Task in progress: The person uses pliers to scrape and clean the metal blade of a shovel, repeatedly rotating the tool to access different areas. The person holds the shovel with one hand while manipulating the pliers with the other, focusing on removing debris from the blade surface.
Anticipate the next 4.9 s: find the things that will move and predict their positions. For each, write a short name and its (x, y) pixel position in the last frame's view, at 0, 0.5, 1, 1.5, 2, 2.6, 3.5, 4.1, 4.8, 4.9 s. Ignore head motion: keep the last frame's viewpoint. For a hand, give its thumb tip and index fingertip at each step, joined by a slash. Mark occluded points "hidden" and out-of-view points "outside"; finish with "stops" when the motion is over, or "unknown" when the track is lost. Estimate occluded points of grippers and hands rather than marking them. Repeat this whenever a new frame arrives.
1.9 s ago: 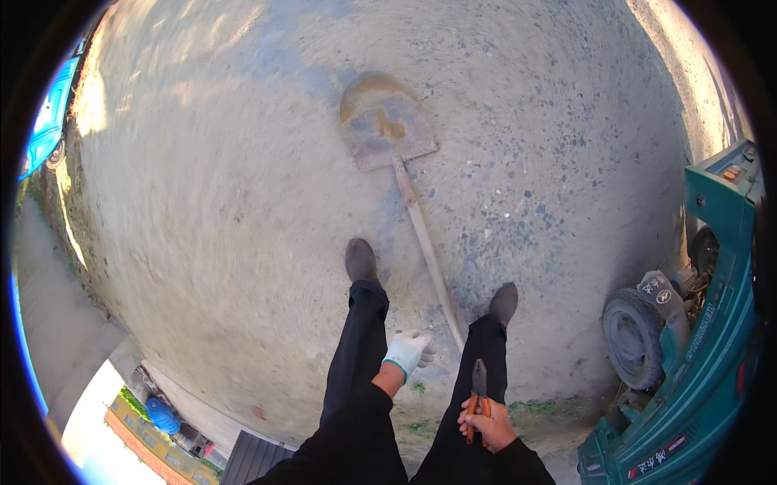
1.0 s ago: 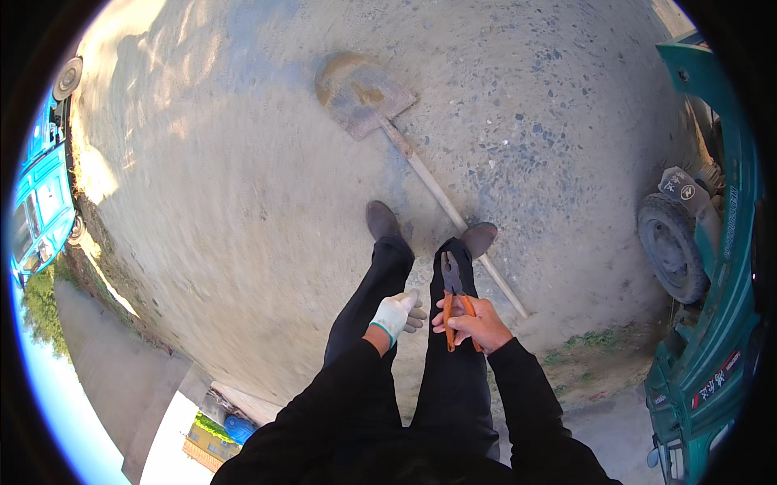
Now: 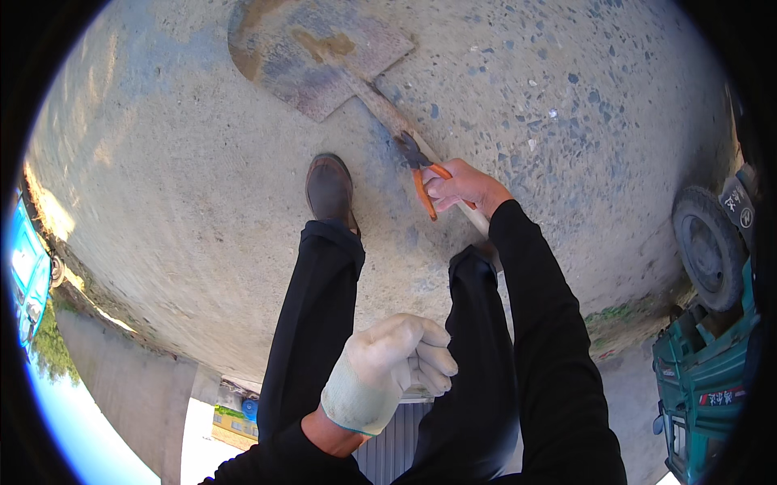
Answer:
left hand: (411, 321)/(440, 337) (415, 214)/(415, 224) (435, 166)/(421, 182) (437, 156)/(430, 176) (432, 162)/(423, 181) (430, 152)/(435, 171) (443, 159)/(438, 181) (401, 191)/(387, 198) (439, 173)/(416, 198) (437, 170)/(415, 191)
right hand: (433, 190)/(421, 182) (421, 171)/(422, 183) (413, 177)/(413, 184) (413, 176)/(414, 185) (418, 184)/(420, 191) (418, 197)/(419, 198) (421, 203)/(421, 199) (420, 190)/(417, 193) (438, 213)/(425, 207) (439, 210)/(424, 204)

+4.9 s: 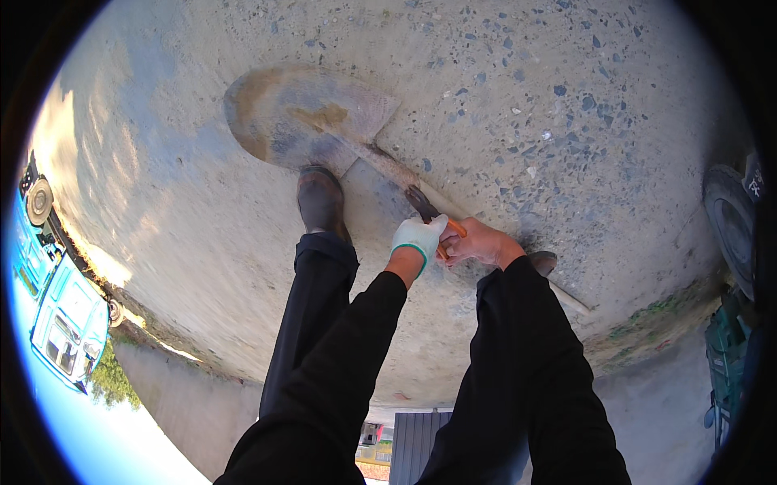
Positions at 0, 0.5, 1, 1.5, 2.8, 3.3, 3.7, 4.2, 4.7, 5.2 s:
orange-handled pliers: (432, 217) (421, 208) (421, 208) (422, 207) (445, 253) (463, 283) (440, 214) (440, 213) (432, 218) (419, 205)
left hand: (444, 215)/(431, 234) (436, 202)/(435, 220) (438, 202)/(441, 218) (439, 203)/(438, 215) (410, 229)/(402, 233) (434, 328)/(436, 323) (406, 331)/(428, 330) (396, 339)/(426, 339) (404, 342)/(431, 343) (420, 285)/(423, 286)
right hand: (449, 254)/(437, 248) (429, 232)/(427, 233) (433, 246)/(433, 245) (433, 246)/(434, 243) (453, 290)/(464, 289) (467, 323)/(472, 315) (450, 251)/(446, 238) (455, 250)/(445, 233) (453, 255)/(441, 248) (430, 228)/(422, 232)

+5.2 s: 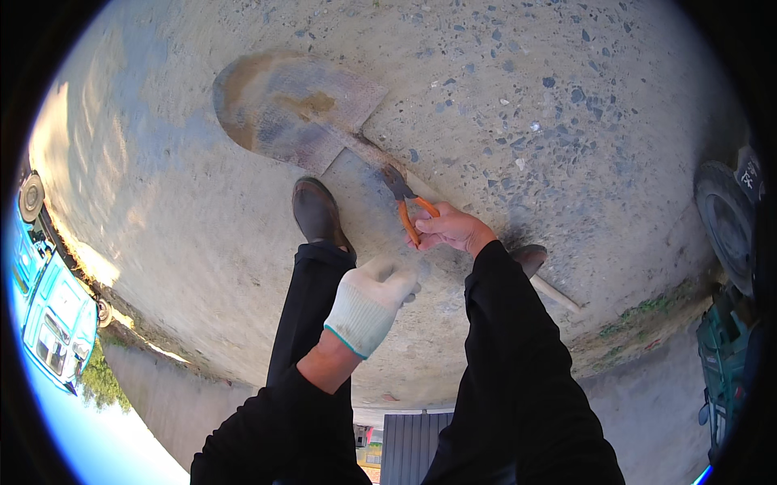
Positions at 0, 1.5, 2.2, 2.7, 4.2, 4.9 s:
rusty shovel with wooden handle: (392, 166) (392, 166) (392, 166) (392, 166) (351, 360) hidden
orange-handled pliers: (406, 198) (406, 197) (413, 198) (423, 237) (562, 449) (562, 475)
left hand: (406, 274)/(409, 278) (433, 200)/(420, 209) (425, 216)/(412, 225) (401, 260)/(399, 260) (460, 382)/(452, 399) unknown
right hand: (417, 221)/(408, 225) (412, 239)/(403, 209) (403, 236)/(398, 228) (396, 271)/(388, 267) (528, 474)/(521, 461) outside

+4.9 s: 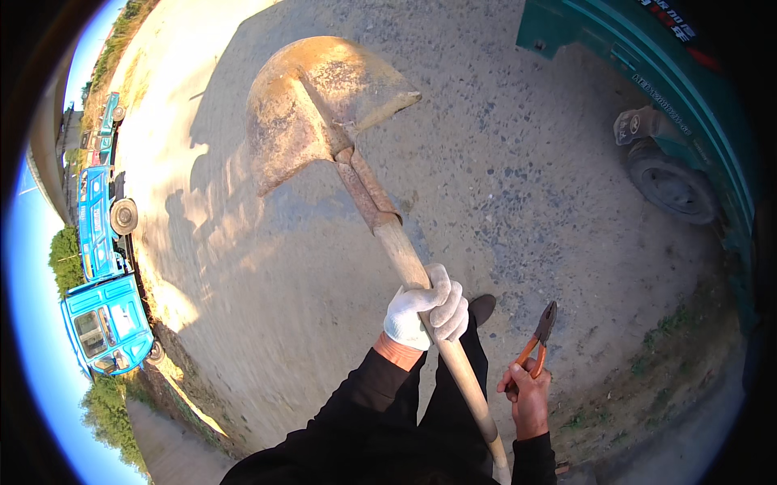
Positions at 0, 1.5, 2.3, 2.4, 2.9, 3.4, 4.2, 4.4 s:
rusty shovel with wooden handle: (384, 222) (113, 90) (300, 133) (303, 141) (359, 217) (394, 263) (404, 276) (406, 276)
orange-handled pliers: (539, 339) (534, 336) (497, 356) (498, 356) (494, 367) (453, 348) (452, 317) (453, 319)
left hand: (435, 291)/(435, 300) (141, 98)/(139, 119) (295, 228)/(277, 230) (297, 245)/(278, 241) (344, 293)/(312, 278) (370, 318)/(345, 308) (375, 321)/(359, 311) (375, 323)/(360, 314)
right hand: (515, 366)/(514, 373) (513, 360)/(509, 367) (476, 384)/(475, 383) (477, 386)/(475, 384) (469, 401)/(470, 389) (443, 392)/(450, 364) (460, 356)/(471, 316) (462, 354)/(473, 323)

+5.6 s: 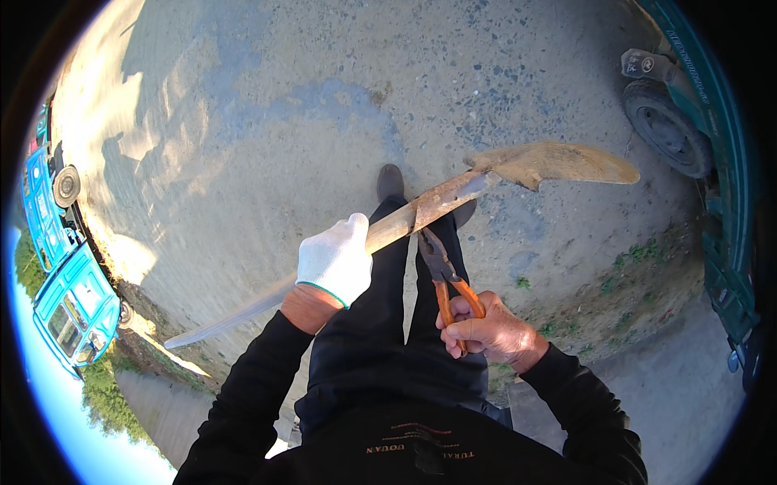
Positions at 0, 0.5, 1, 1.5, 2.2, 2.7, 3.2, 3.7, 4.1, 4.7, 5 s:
rusty shovel with wooden handle: (415, 215) (424, 211) (426, 201) (409, 183) (418, 185) (428, 190) (422, 188) (414, 190) (405, 198) (408, 202) (413, 205)
orange-handled pliers: (447, 279) (446, 272) (438, 262) (437, 239) (467, 213) (482, 224) (470, 241) (450, 249) (434, 249) (429, 249) (430, 254)
left hand: (362, 250)/(356, 233) (372, 244)/(368, 234) (385, 249)/(377, 236) (391, 249)/(372, 234) (411, 253)/(391, 245) (419, 258)/(407, 250) (414, 254)/(403, 247) (406, 263)/(397, 252) (394, 273)/(387, 257) (396, 270)/(390, 258) (401, 269)/(391, 261)
right hand: (450, 332)/(447, 329) (436, 316)/(435, 320) (416, 309)/(424, 302) (439, 271)/(445, 260) (483, 235)/(490, 213) (496, 246)/(498, 212) (475, 275)/(471, 243) (458, 297)/(432, 272) (447, 309)/(414, 287) (433, 308)/(416, 298) (427, 306)/(421, 299)

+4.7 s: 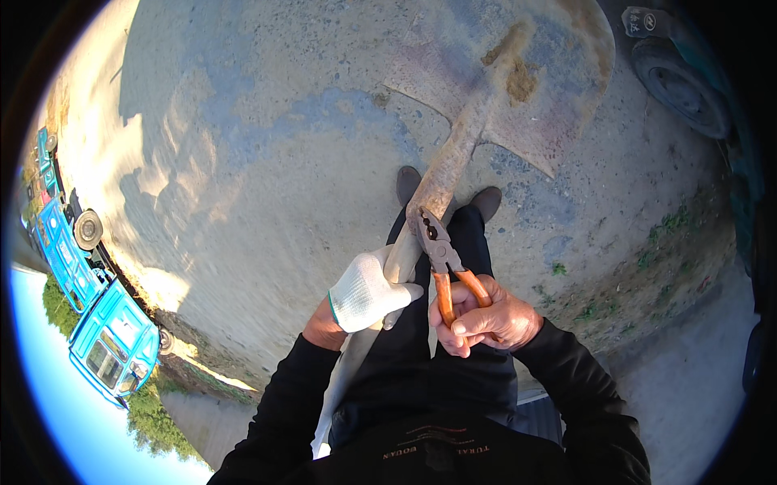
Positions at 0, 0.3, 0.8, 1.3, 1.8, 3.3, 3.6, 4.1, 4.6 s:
orange-handled pliers: (448, 267) (451, 271) (453, 261) (443, 250) (435, 248) (427, 245) (432, 259) (469, 260) (426, 272)
left hand: (417, 291)/(410, 277) (423, 288)/(412, 279) (418, 288)/(408, 276) (416, 288)/(409, 270) (419, 284)/(412, 256) (416, 273)/(414, 242) (407, 274)/(398, 251) (418, 259)/(390, 256) (417, 259)/(406, 255)
right hand: (457, 331)/(439, 321) (452, 327)/(445, 320) (467, 320)/(449, 315) (457, 300)/(428, 301) (446, 301)/(421, 301) (434, 300)/(403, 295) (439, 322)/(408, 302) (444, 300)/(466, 274) (410, 318)/(437, 284)

